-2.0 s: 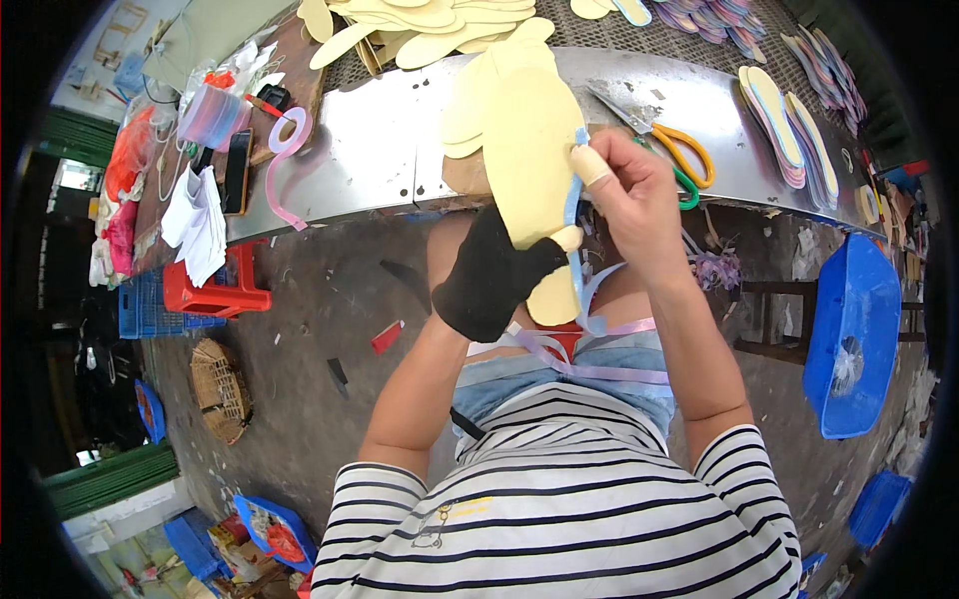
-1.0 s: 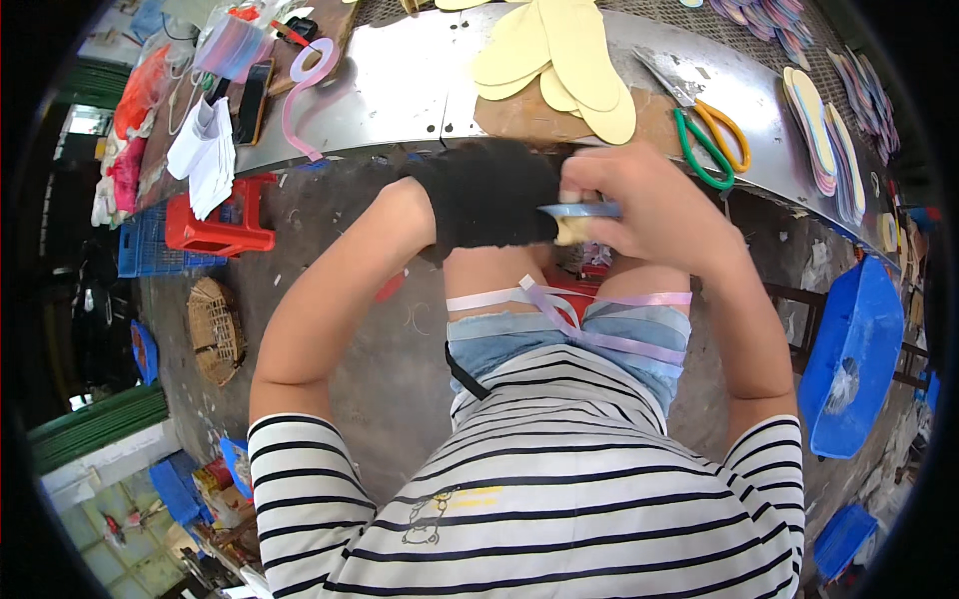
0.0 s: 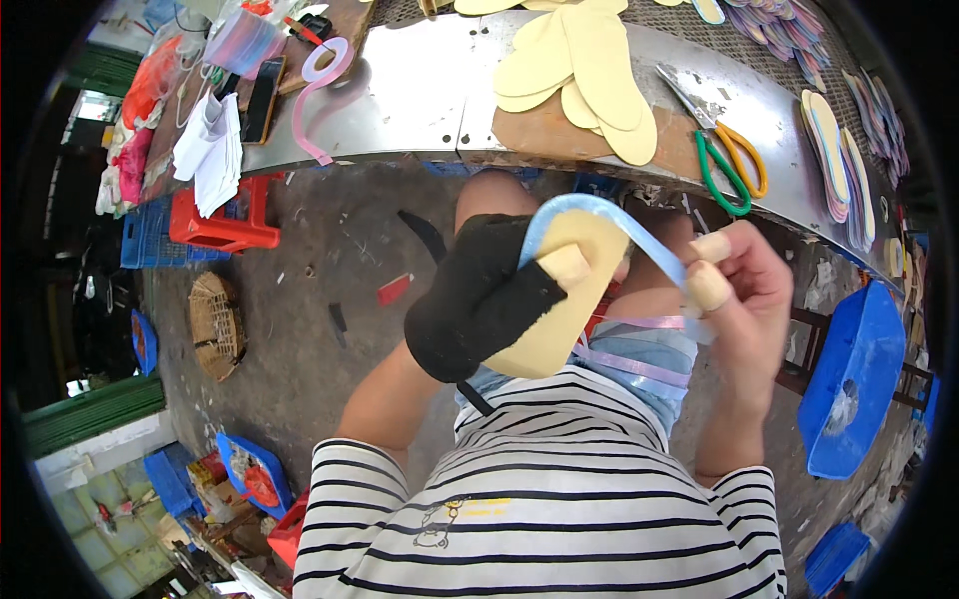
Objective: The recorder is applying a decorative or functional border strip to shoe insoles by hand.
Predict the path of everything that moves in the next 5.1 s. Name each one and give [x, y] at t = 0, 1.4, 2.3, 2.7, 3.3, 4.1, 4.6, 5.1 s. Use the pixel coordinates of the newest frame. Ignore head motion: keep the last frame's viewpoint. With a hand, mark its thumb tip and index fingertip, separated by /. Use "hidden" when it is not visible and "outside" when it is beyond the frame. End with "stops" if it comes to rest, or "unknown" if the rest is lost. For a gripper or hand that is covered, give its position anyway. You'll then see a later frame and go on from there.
yellow insole with blue edging: [557, 299] [526, 174] [535, 235] [501, 215] [547, 225] [605, 178] [647, 240] [652, 258]
light blue border strip: [647, 244] [593, 191] [586, 213] [554, 173] [582, 186] hidden hidden hidden
green and orange scissors: [715, 138] [715, 138] [714, 137] [645, 283] [635, 295] [740, 140] stops
left hand: [582, 273]/[596, 268] [529, 154]/[561, 148] [528, 178]/[560, 187] [498, 156]/[528, 158] [529, 165]/[552, 175] [601, 170]/[599, 158] [651, 265]/[642, 240] [630, 151]/[629, 151]
right hand: [690, 275]/[695, 260] [613, 174]/[603, 173] [737, 169]/[746, 154] [629, 325]/[653, 287] [612, 325]/[635, 296] [631, 220]/[643, 230] [687, 176]/[689, 181] [666, 171]/[670, 191]

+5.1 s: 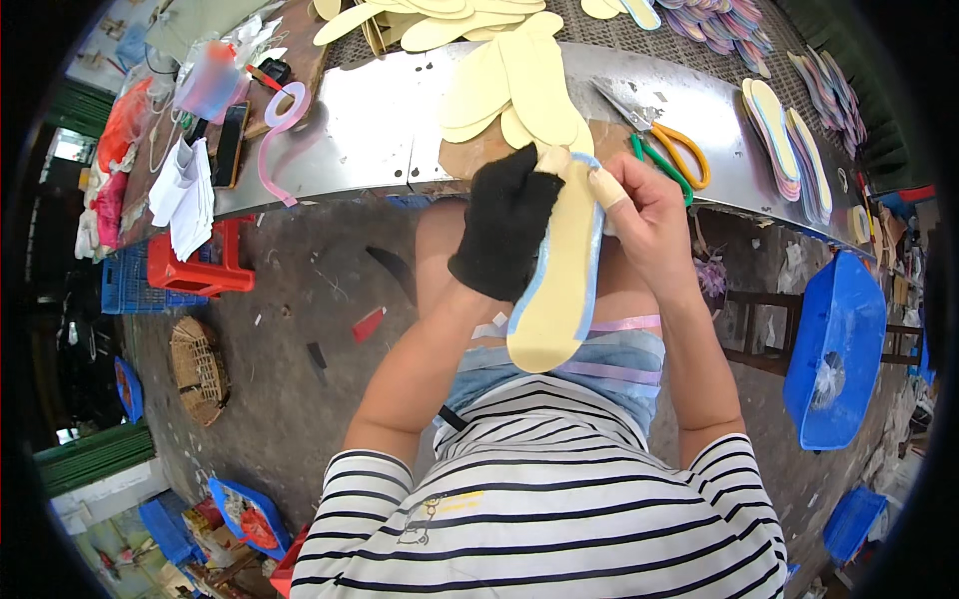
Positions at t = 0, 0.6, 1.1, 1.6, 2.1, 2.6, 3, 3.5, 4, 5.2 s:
yellow insole with blue edging: [563, 262] [543, 231] [547, 259] [531, 249] [604, 134] [577, 155] [772, 118] [767, 125] stops
light blue border strip: hidden hidden hidden hidden hidden [559, 241] [554, 231] [499, 139] [449, 102] [466, 160]
small pile of yellow insoles: [517, 87] [517, 87] [517, 87] [517, 87] [517, 87] [517, 87] [517, 87] [517, 87] [486, 88] [377, 118]
left hand: [555, 169]/[557, 169] [542, 129]/[547, 128] [543, 169]/[551, 161] [508, 146]/[535, 153] [589, 237]/[601, 233] [570, 187]/[575, 186] [541, 176]/[564, 179] [495, 168]/[500, 150] [449, 128]/[449, 120] [453, 178]/[444, 167]
right hand: [590, 182]/[598, 199] [565, 233]/[573, 237] [595, 206]/[575, 217] [586, 203]/[585, 179] [613, 168]/[601, 165] [624, 216]/[609, 203] [791, 147]/[788, 142] [613, 159]/[614, 145] [508, 116]/[525, 102] [489, 87]/[469, 76]

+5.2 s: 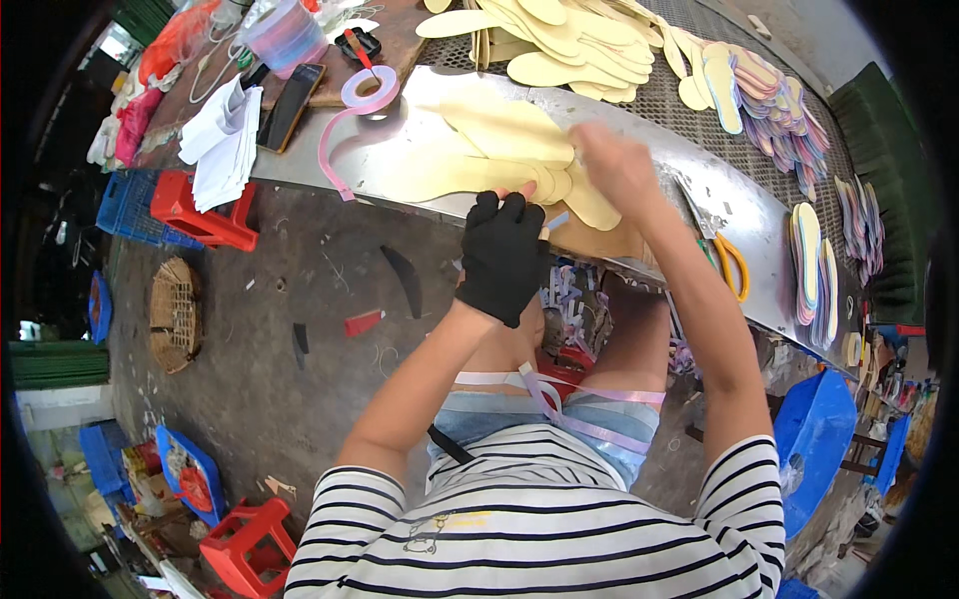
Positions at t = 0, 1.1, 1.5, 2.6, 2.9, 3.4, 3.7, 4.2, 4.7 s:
yellow insole: hidden [586, 210] [589, 240] [618, 271] [618, 271] [619, 269] [588, 246] [554, 243] [583, 240]
light blue border strip: [556, 223] [642, 357] [642, 315] [654, 368] [659, 308] [641, 290] [626, 256] [613, 294] [622, 286]
small pile of yellow insoles: [494, 154] [541, 201] stops
left hand: [538, 236]/[533, 223] [631, 276]/[639, 262] [573, 233]/[561, 181] [626, 296]/[634, 256] [642, 257]/[642, 221] [642, 247]/[644, 214] [637, 272]/[632, 237] [594, 235]/[610, 235] [631, 262]/[633, 250]
right hand: [593, 153]/[577, 135] [686, 291]/[681, 281] [644, 324]/[645, 314] [666, 299]/[674, 288] [657, 280]/[649, 272] [638, 313]/[642, 309] [632, 284]/[632, 285] [628, 321]/[621, 318] [611, 309]/[612, 316]

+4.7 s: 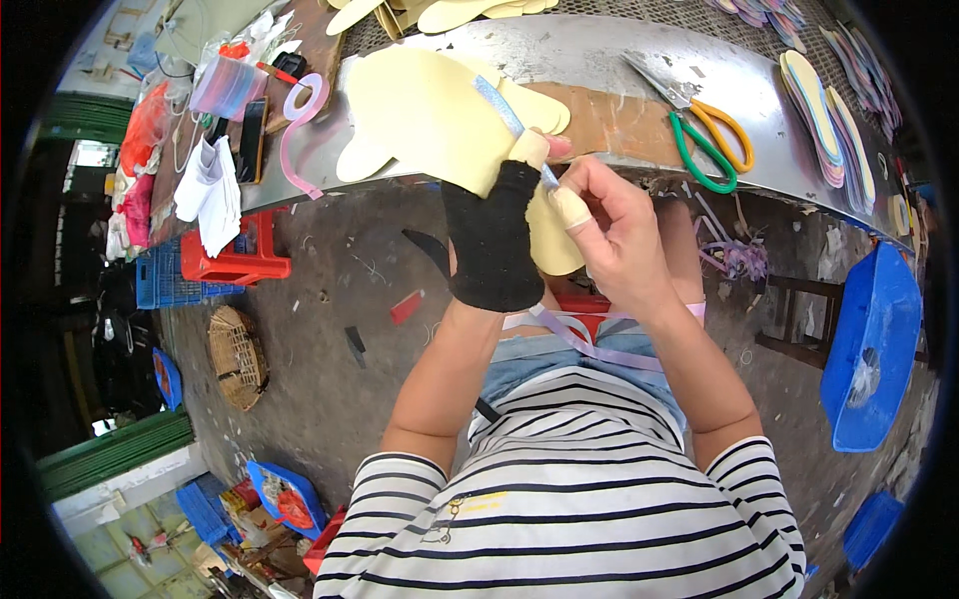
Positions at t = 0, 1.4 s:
yellow insole: [472, 142] [528, 290]
light blue border strip: [547, 175] [607, 232]
left hand: [535, 144]/[540, 132] [544, 253]/[556, 219]
right hand: [548, 205]/[559, 214] [648, 260]/[647, 242]

